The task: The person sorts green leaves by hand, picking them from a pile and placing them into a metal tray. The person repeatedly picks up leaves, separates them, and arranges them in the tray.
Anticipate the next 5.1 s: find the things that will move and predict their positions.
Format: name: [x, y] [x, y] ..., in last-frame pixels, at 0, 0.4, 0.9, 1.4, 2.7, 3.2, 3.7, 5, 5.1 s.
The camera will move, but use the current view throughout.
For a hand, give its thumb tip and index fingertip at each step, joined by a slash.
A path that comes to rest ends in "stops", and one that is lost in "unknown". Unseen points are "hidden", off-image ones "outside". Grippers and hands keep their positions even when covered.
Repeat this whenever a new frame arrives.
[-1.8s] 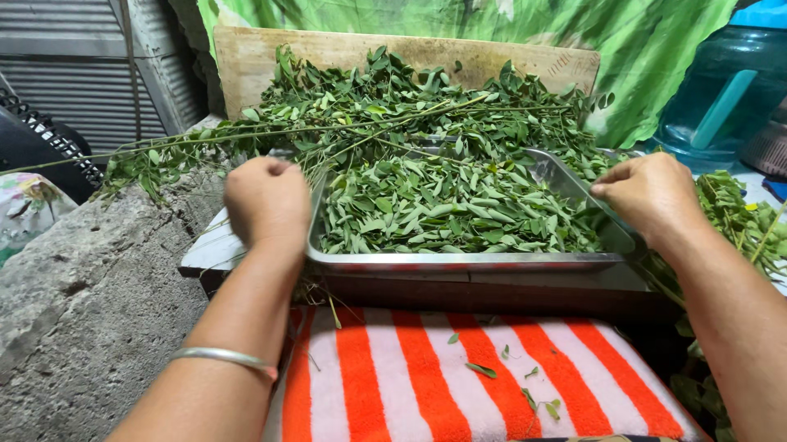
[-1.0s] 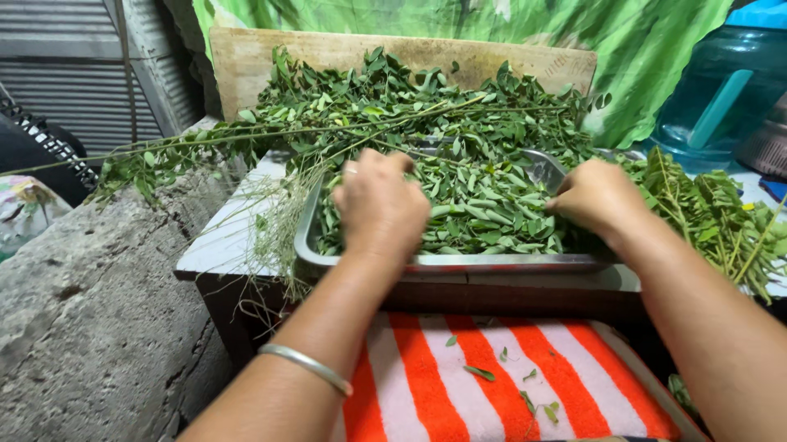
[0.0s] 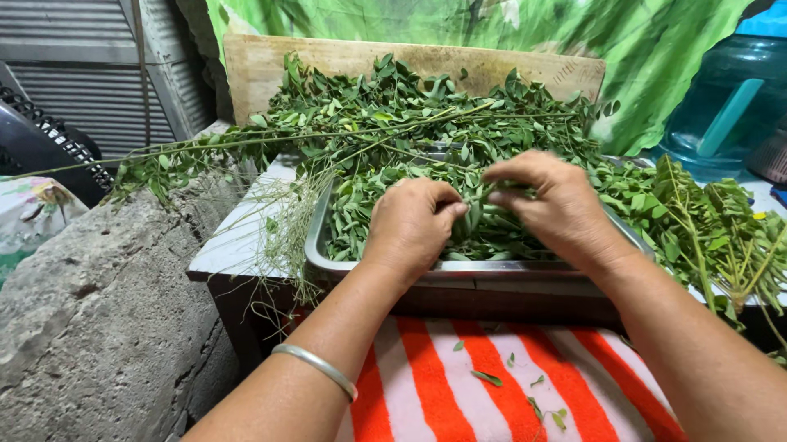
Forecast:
small green leafy sprig: [475, 209] [483, 198] [485, 206] [474, 204] [495, 199] [492, 201] [485, 204] [469, 218] [471, 219]
left hand: [464, 204]/[460, 202] [452, 197]/[448, 195] [453, 199]/[448, 198] [440, 188]/[439, 192] [467, 208]/[460, 203] [457, 203]/[454, 204] [455, 202]/[454, 206] [460, 211]/[457, 210] [464, 210]/[460, 212]
right hand: [492, 199]/[489, 178] [525, 181]/[521, 177] [529, 191]/[539, 187] [545, 181]/[551, 188] [523, 166]/[526, 172] [532, 173]/[533, 179] [515, 182]/[517, 183] [474, 196]/[475, 213] [478, 207]/[478, 212]

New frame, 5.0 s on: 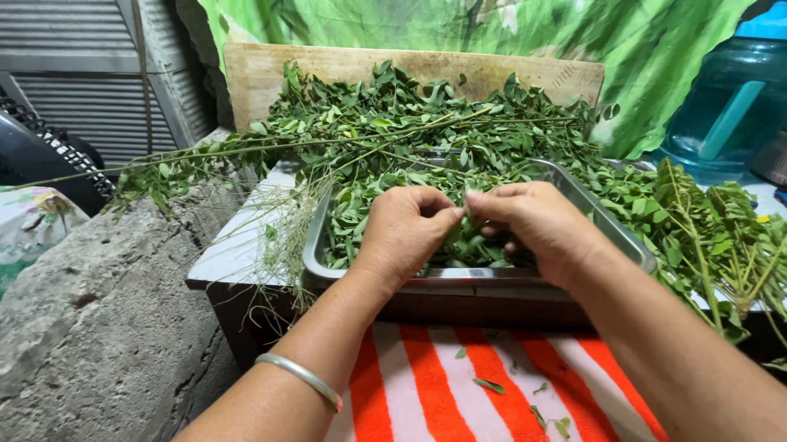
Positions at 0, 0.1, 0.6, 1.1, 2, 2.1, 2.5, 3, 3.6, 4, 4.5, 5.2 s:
small green leafy sprig: [466, 221] [468, 222] [479, 214] [474, 220] [481, 195] [480, 191] [483, 195] [496, 187] [497, 186] [496, 183] [458, 193] hidden
left hand: [457, 214]/[454, 213] [461, 213]/[457, 215] [464, 217]/[461, 217] [459, 209]/[458, 217] [451, 188]/[455, 212] [443, 178]/[455, 207] [452, 199]/[453, 207] [450, 178]/[439, 182] [457, 195]/[444, 214] [449, 195]/[440, 207] [446, 195]/[441, 204] [369, 176]/[371, 177]
right hand: [471, 199]/[472, 216] [475, 209]/[475, 215] [495, 185]/[491, 190] [486, 213]/[487, 207] [519, 177]/[513, 184] [522, 174]/[519, 182] [520, 180]/[517, 184] [543, 171]/[546, 178] [531, 173]/[533, 180] [546, 165]/[551, 175] [562, 158]/[571, 164] [456, 190]/[458, 165]

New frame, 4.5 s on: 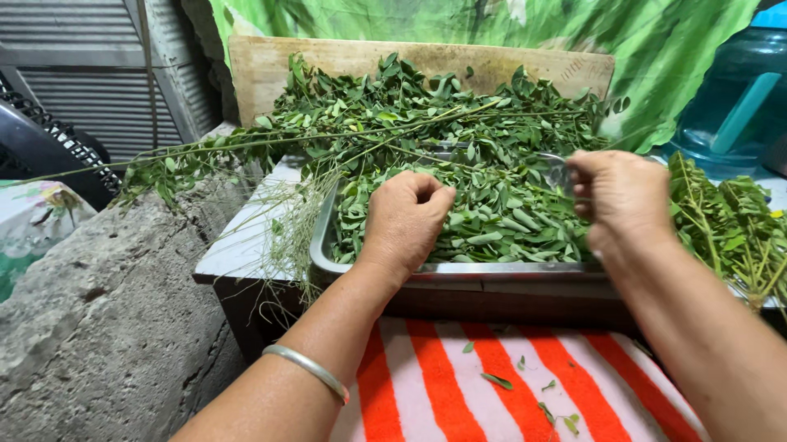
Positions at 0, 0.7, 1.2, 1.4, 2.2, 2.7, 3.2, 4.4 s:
small green leafy sprig: hidden [453, 196] [472, 187] [477, 193] [479, 205] [476, 209] [471, 215] [475, 208]
left hand: [451, 191]/[445, 200] [372, 172]/[375, 173] [390, 171]/[373, 162] [453, 192]/[445, 188] [441, 198]/[437, 201] stops
right hand: [568, 153]/[578, 159] [461, 187]/[462, 161] [513, 173]/[510, 169] [509, 178]/[505, 178] [533, 172]/[535, 176] [518, 207]/[522, 193] [507, 216]/[510, 205] [506, 210]/[508, 198]

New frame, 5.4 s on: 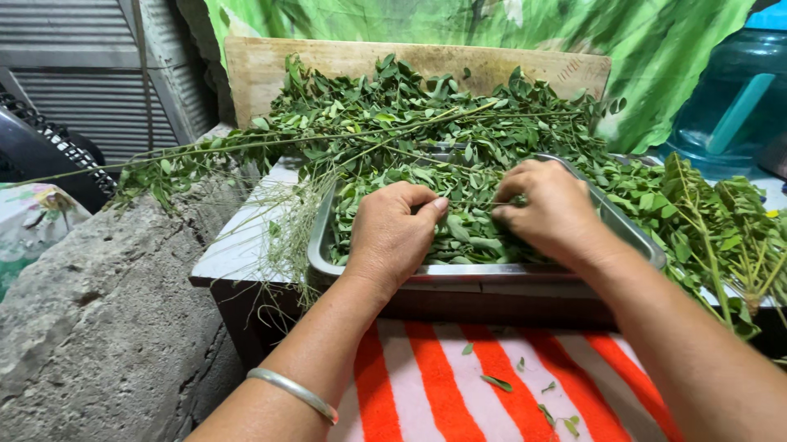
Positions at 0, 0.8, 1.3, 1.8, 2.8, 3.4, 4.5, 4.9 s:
small green leafy sprig: [470, 216] [468, 206] [479, 186] [472, 187] [483, 184] [471, 186] [316, 186] hidden
small green leafy sprig: hidden hidden hidden hidden hidden hidden [570, 206] [557, 146]
left hand: [445, 201]/[438, 202] [438, 191]/[434, 186] [431, 191]/[420, 187] [441, 208]/[424, 168] [428, 193]/[420, 178] [432, 189]/[420, 164] [304, 194]/[305, 193] [369, 189]/[364, 179]
right hand: [494, 215]/[498, 207] [494, 202]/[497, 203] [526, 180]/[530, 175] [511, 184]/[515, 177] [534, 178]/[538, 172] [512, 179]/[513, 175] [591, 220]/[595, 213] [591, 159]/[596, 145]

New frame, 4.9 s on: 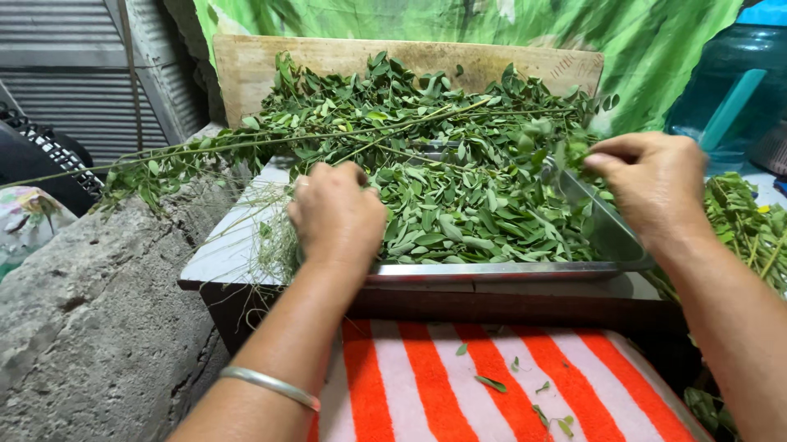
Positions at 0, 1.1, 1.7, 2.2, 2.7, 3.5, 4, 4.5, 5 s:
small green leafy sprig: [553, 150] [478, 201] [478, 197] [470, 214] [469, 195] [495, 194] [461, 203] [442, 187] [434, 203]
left hand: [365, 193]/[360, 183] [445, 201]/[436, 179] [434, 190]/[430, 184] [450, 198]/[446, 197] [420, 185]/[418, 175] [431, 200]/[429, 183] [433, 197]/[430, 201] [428, 194]/[424, 198] [426, 196]/[422, 200]
right hand: [587, 162]/[591, 148] [506, 193]/[504, 184] [513, 182]/[512, 176] [482, 199]/[477, 194] [506, 186]/[504, 183] [538, 170]/[533, 162] [487, 195]/[482, 187] [445, 184]/[455, 165] [512, 131]/[522, 138]

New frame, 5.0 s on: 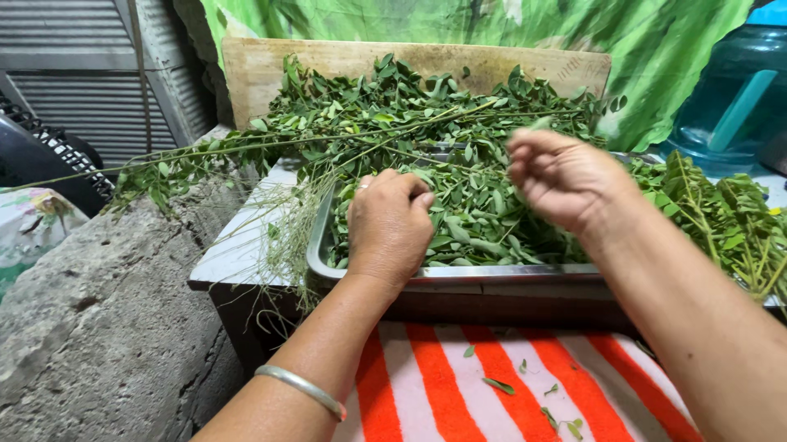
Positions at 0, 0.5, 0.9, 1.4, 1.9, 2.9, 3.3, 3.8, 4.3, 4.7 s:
small green leafy sprig: [438, 201] [422, 197] [321, 186] hidden hidden hidden hidden hidden hidden hidden
small green leafy sprig: hidden hidden [501, 223] [504, 203] [497, 203] [491, 177] [499, 176] [493, 172] [479, 175] [474, 184]
left hand: [430, 194]/[426, 198] [417, 190]/[413, 191] [309, 196]/[310, 195] [499, 190]/[483, 170] [455, 200]/[445, 175] [438, 190]/[438, 200] [443, 205]/[446, 211] [444, 211]/[446, 217] [439, 193]/[437, 204] [453, 200]/[448, 203]
right hand: [516, 129]/[526, 136] [503, 185]/[487, 167] [511, 229]/[500, 215] [510, 199]/[509, 183] [515, 195]/[518, 182] [479, 195]/[478, 206] [467, 210]/[466, 211] [469, 201]/[466, 201] [557, 154]/[561, 136] [458, 196]/[457, 207]

